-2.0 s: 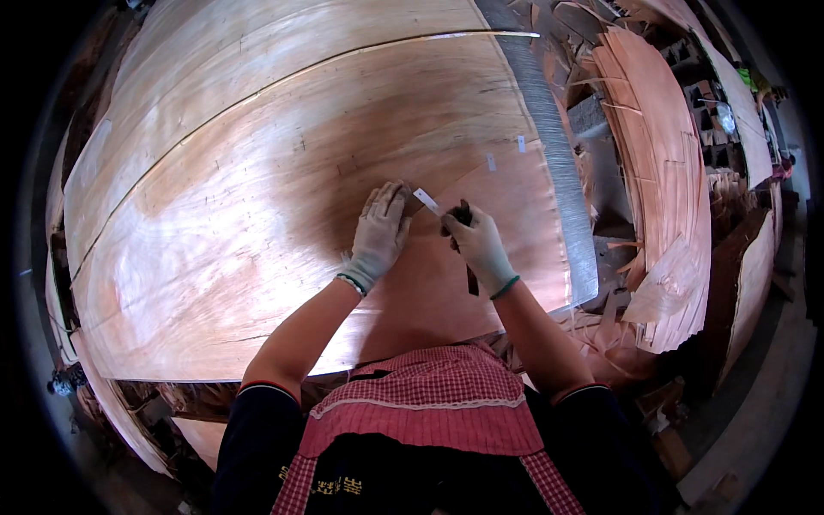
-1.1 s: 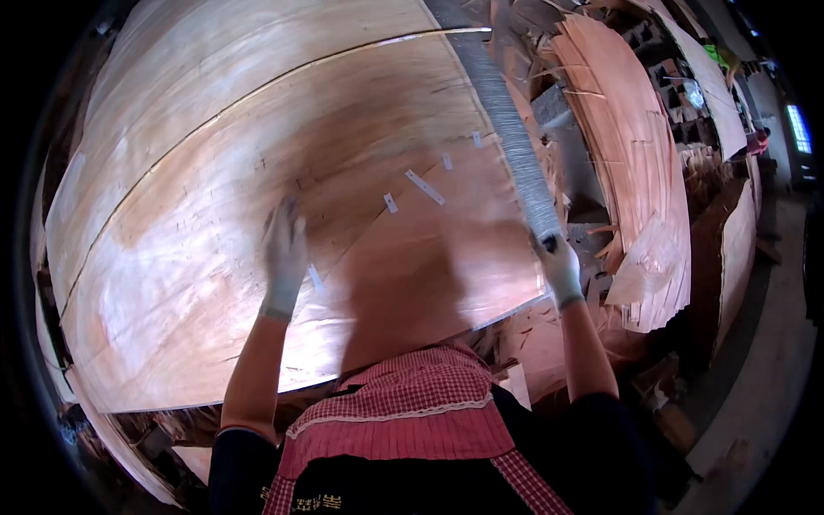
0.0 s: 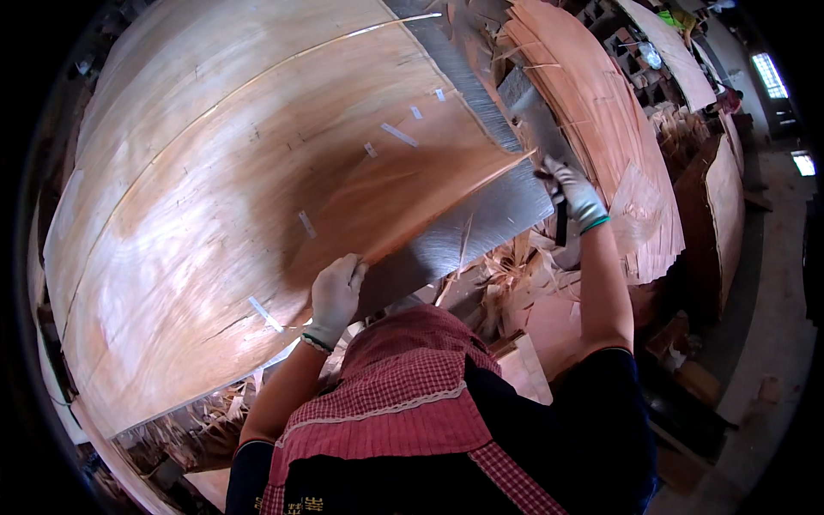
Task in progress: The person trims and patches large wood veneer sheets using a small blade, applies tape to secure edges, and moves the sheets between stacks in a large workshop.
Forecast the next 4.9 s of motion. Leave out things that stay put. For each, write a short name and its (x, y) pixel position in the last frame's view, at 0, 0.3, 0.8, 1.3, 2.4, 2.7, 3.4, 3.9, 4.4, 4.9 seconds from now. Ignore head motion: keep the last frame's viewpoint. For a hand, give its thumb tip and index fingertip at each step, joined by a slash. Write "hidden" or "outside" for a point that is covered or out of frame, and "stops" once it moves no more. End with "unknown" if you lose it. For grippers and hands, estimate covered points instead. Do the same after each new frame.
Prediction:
small dark knife: (560, 212) (508, 227) (474, 217) hidden hidden (218, 276) (137, 433) (130, 460) (105, 428) (100, 412)
large taped veneer sheet: (264, 200) (261, 184) (260, 145) (232, 134) (115, 297) stops
left hand: (364, 265)/(359, 261) (372, 264)/(362, 265) (364, 263)/(356, 266) (312, 227)/(310, 222) (328, 372)/(327, 358) (276, 468)/(272, 457) (303, 513)/(306, 512) (262, 501)/(267, 500) (176, 497)/(177, 497) (158, 477)/(160, 477)
right hand: (548, 160)/(540, 166) (513, 173)/(510, 179) (488, 168)/(488, 180) (536, 198)/(532, 203) (503, 133)/(513, 114) (219, 288)/(218, 274) (140, 436)/(143, 435) (130, 461)/(132, 459) (106, 431)/(106, 427) (99, 414)/(101, 412)

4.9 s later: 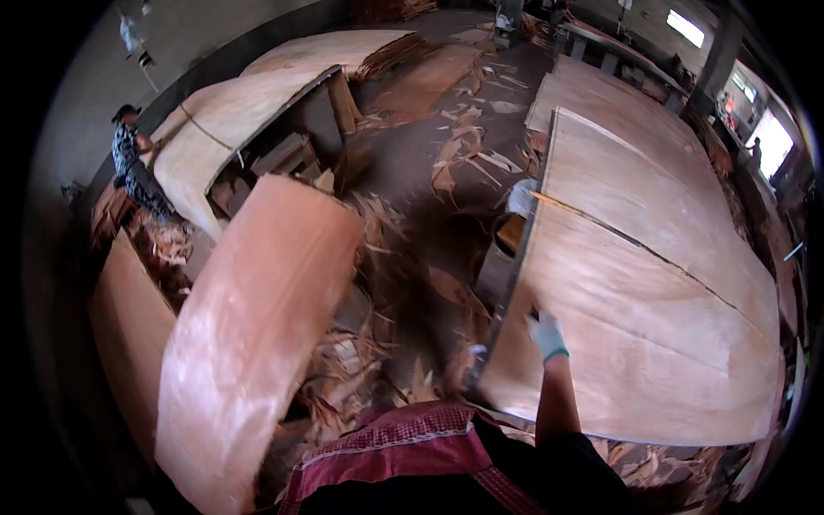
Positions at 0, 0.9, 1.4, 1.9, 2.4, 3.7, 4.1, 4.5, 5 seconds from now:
small dark knife: (534, 315) (533, 328) (585, 204) (594, 189) (602, 176) (659, 242) (682, 251) (687, 251) (693, 235)
large taped veneer sheet: (637, 290) (637, 290) (637, 290) (641, 302) (660, 296) (661, 313) stops
long bamboo stick: (657, 255) (661, 214) (663, 215) (653, 170) (671, 133) hidden hidden hidden hidden
thin curled veneer scrap: hidden hidden hidden hidden hidden (695, 236) (695, 236) (686, 227) (700, 198)
left hand: (335, 433)/(331, 431) (561, 202)/(572, 190) (542, 184)/(545, 190) (574, 135)/(572, 135) (543, 137)/(558, 128) (614, 204)/(626, 199) stops
right hand: (530, 316)/(537, 319) (529, 323)/(526, 327) (581, 197)/(583, 205) (546, 154)/(546, 158) (605, 168)/(607, 172) (650, 234)/(652, 244) (680, 250)/(682, 259) (686, 249)/(686, 257) (703, 227)/(700, 230)

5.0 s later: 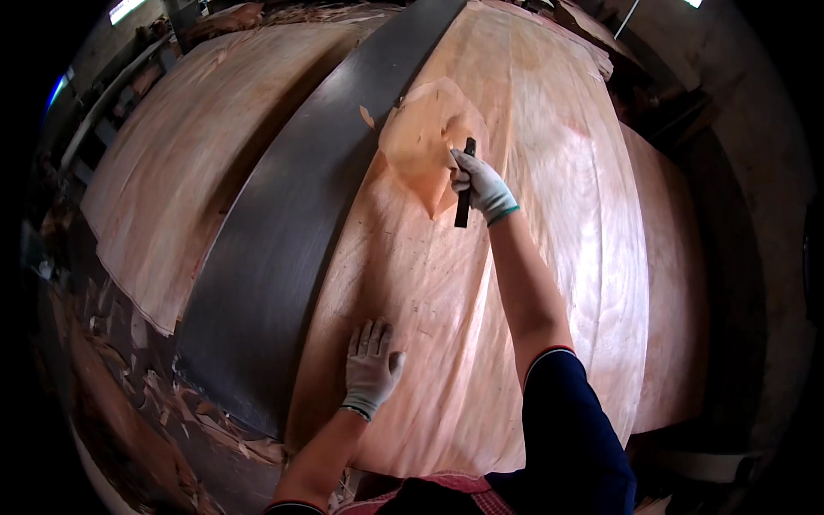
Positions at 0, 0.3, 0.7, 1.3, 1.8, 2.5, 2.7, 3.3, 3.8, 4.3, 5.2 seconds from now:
small dark knife: (466, 183) (468, 217) (474, 197) (296, 343) (427, 471) (557, 483) (655, 460) (717, 444) (734, 423) (737, 405) (715, 413)
large taped veneer sheet: (489, 225) (489, 225) (489, 225) (489, 225) (489, 225) (547, 265) (567, 256) (642, 276) (662, 301) (676, 305) (665, 324)
long bamboo stick: hidden hidden hidden hidden (296, 461) outside hidden hidden hidden hidden hidden
thin curled veneer scrap: (427, 148) (440, 147) (449, 135) (173, 502) hidden hidden hidden hidden hidden hidden hidden
left hand: (399, 353)/(389, 328) (401, 352)/(391, 327) (402, 353)/(392, 329) (367, 385)/(351, 361) (305, 469)/(310, 473) outside (538, 510)/(548, 501) (601, 455)/(598, 449) (630, 428)/(623, 424) (651, 411)/(648, 407) (640, 431)/(634, 428)
right hand: (456, 149)/(458, 158) (454, 180)/(459, 196) (469, 163)/(466, 168) (303, 358)/(288, 325) (410, 456)/(406, 447) (565, 465)/(556, 468) (669, 439)/(660, 441) (722, 429)/(717, 436) (733, 418)/(730, 423) (733, 403)/(732, 405) (714, 412)/(714, 411)

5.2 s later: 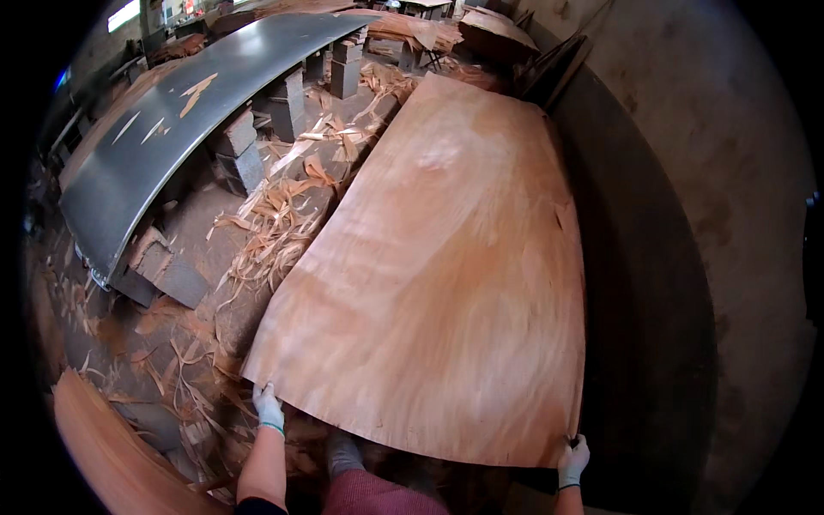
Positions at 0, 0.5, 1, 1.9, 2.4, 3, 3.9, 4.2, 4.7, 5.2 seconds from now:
small dark knife: (573, 443) (564, 410) (558, 416) (538, 420) (529, 423) (544, 458) (604, 432) (595, 431) (536, 508) outside
large taped veneer sheet: (444, 264) (448, 266) (423, 310) (432, 364) (439, 365) (484, 327) (509, 295) (506, 272) (506, 272) (513, 277)
long bamboo stick: hidden hidden hidden hidden hidden hidden (611, 316) (614, 279) (579, 310) (607, 332)
left hand: (271, 382)/(263, 372) (312, 376)/(307, 373) (328, 392)/(329, 393) (322, 395)/(321, 395) (305, 404)/(302, 404) (399, 423)/(394, 403) (383, 432)/(374, 421) (360, 452)/(349, 444) (392, 444)/(383, 437) (407, 442)/(396, 434)
right hand: (567, 439)/(573, 436) (558, 407)/(568, 405) (554, 416)/(567, 410) (534, 420)/(540, 421) (523, 423)/(531, 423) (541, 458)/(549, 460) (601, 428)/(609, 431) (591, 432)/(597, 432) (532, 505)/(537, 508) outside

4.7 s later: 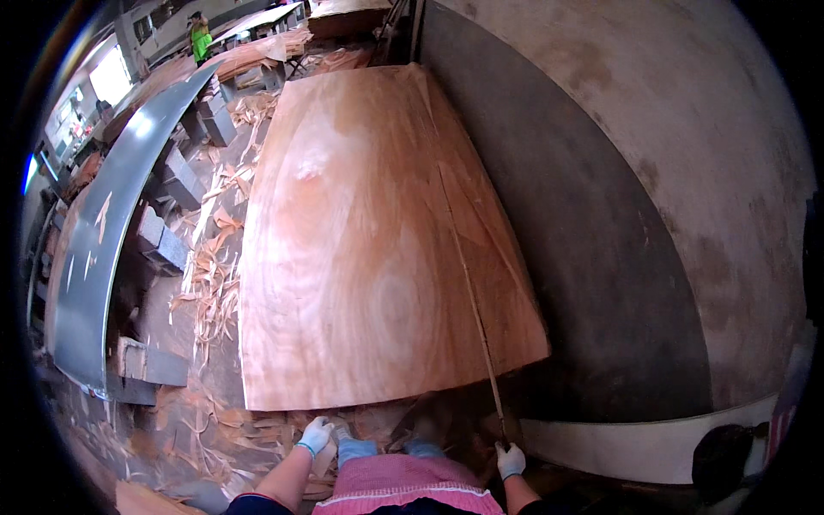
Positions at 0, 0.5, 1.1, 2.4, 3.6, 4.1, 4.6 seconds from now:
small dark knife: (505, 445) (547, 452) (563, 425) (539, 478) (232, 407) (180, 338) (170, 274)
large taped veneer sheet: (373, 238) (385, 237) (392, 242) (383, 244) (327, 234) stops
long bamboo stick: (457, 238) (491, 247) (508, 247) (489, 267) (188, 267) (135, 292) (137, 230)
left hand: (331, 424)/(326, 420) (337, 417)/(332, 414) (343, 421)/(338, 417) (371, 426)/(364, 424) (232, 457)/(235, 458) (157, 410)/(160, 414) (133, 337)/(135, 341)
right hand: (495, 444)/(509, 444) (540, 453)/(553, 449) (556, 423)/(568, 422) (531, 475)/(539, 476) (211, 382)/(220, 389) (164, 319)/(171, 322) (162, 275)/(171, 276)

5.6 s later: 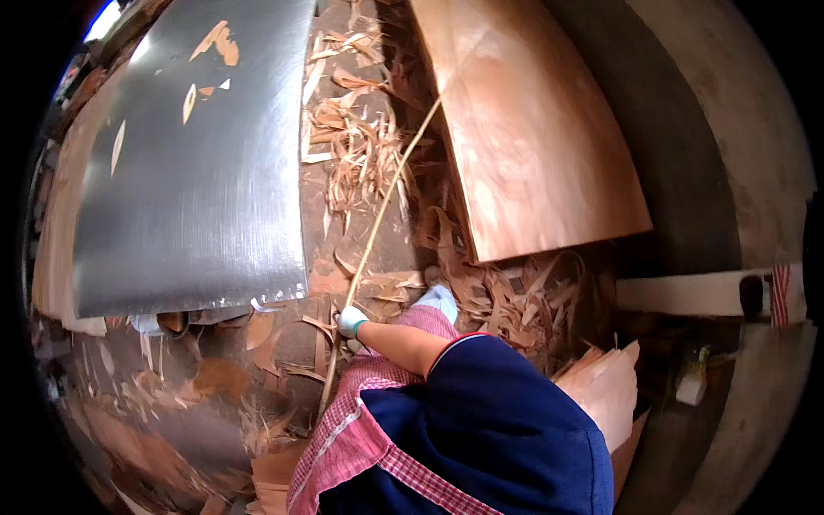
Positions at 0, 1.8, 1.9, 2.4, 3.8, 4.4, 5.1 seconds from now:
small dark knife: hidden (157, 356) (151, 359) hidden (110, 348) (100, 331) (96, 333)
long bamboo stick: (390, 193) (111, 272) (106, 278) (63, 316) (88, 306) (83, 303) (76, 298)
large pale veneer sheet: hidden (80, 226) (80, 226) (80, 226) (80, 226) (89, 290) (87, 290)
left hand: (308, 435)/(305, 437) (186, 468)/(180, 463) (184, 470)/(179, 465) (148, 450)/(147, 446) (91, 359)/(94, 361) (87, 360)/(90, 363) (80, 340)/(82, 341)
right hand: (335, 320)/(340, 323) (149, 346)/(139, 340) (144, 349)/(133, 344) (87, 361)/(84, 358) (107, 334)/(112, 336) (98, 323)/(100, 323) (95, 327)/(96, 324)

